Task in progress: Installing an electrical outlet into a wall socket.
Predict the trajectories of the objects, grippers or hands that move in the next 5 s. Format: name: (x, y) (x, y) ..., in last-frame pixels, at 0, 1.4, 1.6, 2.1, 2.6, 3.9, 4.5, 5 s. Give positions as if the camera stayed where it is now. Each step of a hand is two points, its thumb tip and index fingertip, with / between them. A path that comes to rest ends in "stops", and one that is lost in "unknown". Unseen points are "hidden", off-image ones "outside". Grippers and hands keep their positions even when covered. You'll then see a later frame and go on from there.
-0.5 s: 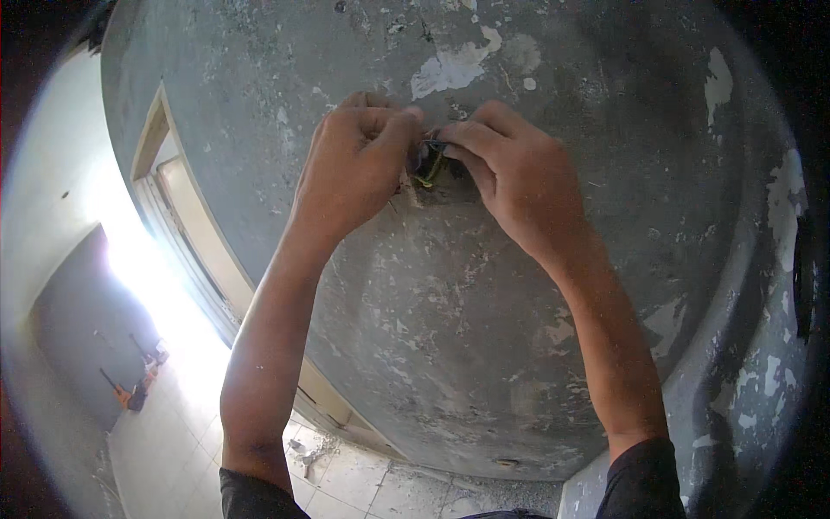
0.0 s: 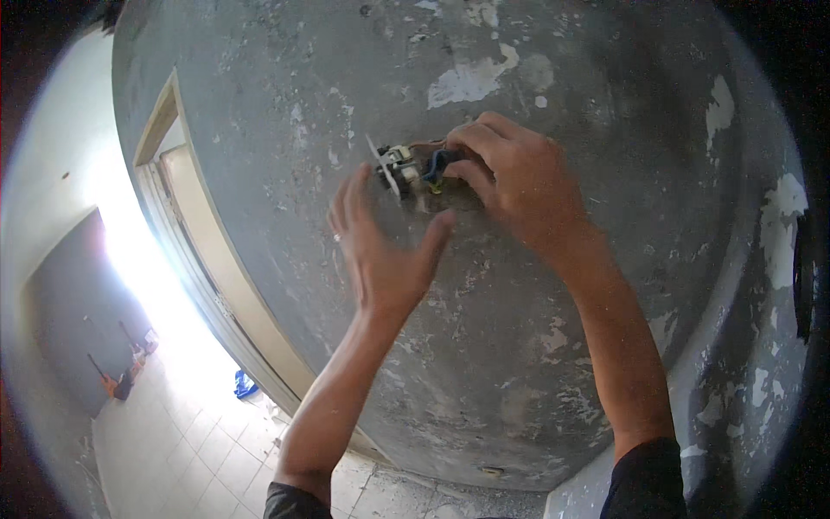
electrical outlet with metal frame: (396, 170) (426, 184) (426, 179) (437, 180) (435, 187) (425, 189) (431, 183) (452, 187)
bunch of colored wires: (436, 166) (455, 171) (456, 171) (460, 161) (468, 173) (453, 168) hidden hidden
thin screwdriver: hidden hidden hidden hidden (540, 295) hidden (517, 299) (543, 305)
left hand: (438, 217)/(363, 169) (453, 191)/(403, 134) (452, 185)/(408, 124) (451, 186)/(425, 123) (459, 185)/(418, 132) (458, 201)/(406, 142) (450, 235)/(399, 162) (474, 238)/(416, 159)
right hand: (456, 163)/(463, 144) (489, 171)/(473, 152) (487, 168)/(477, 150) (470, 179)/(476, 166) (482, 189)/(484, 177) (466, 200)/(463, 165) (482, 200)/(483, 158) (521, 198)/(513, 164)

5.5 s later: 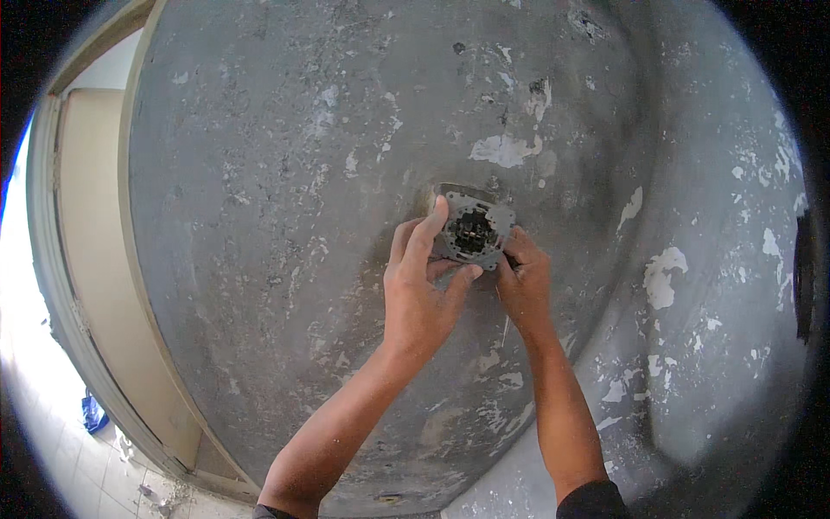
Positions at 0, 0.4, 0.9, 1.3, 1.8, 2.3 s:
electrical outlet with metal frame: (473, 231) (446, 220) (425, 210) (416, 206) (405, 203) (425, 209)
left hand: (469, 273)/(443, 200) (460, 252)/(412, 194) (429, 232)/(403, 192) (428, 220)/(403, 203) (416, 215)/(391, 204) (445, 222)/(407, 203)
right hand: (495, 251)/(492, 243) (471, 244)/(483, 215) (448, 247)/(468, 211) (443, 244)/(462, 207) (433, 247)/(453, 209) (441, 249)/(463, 209)

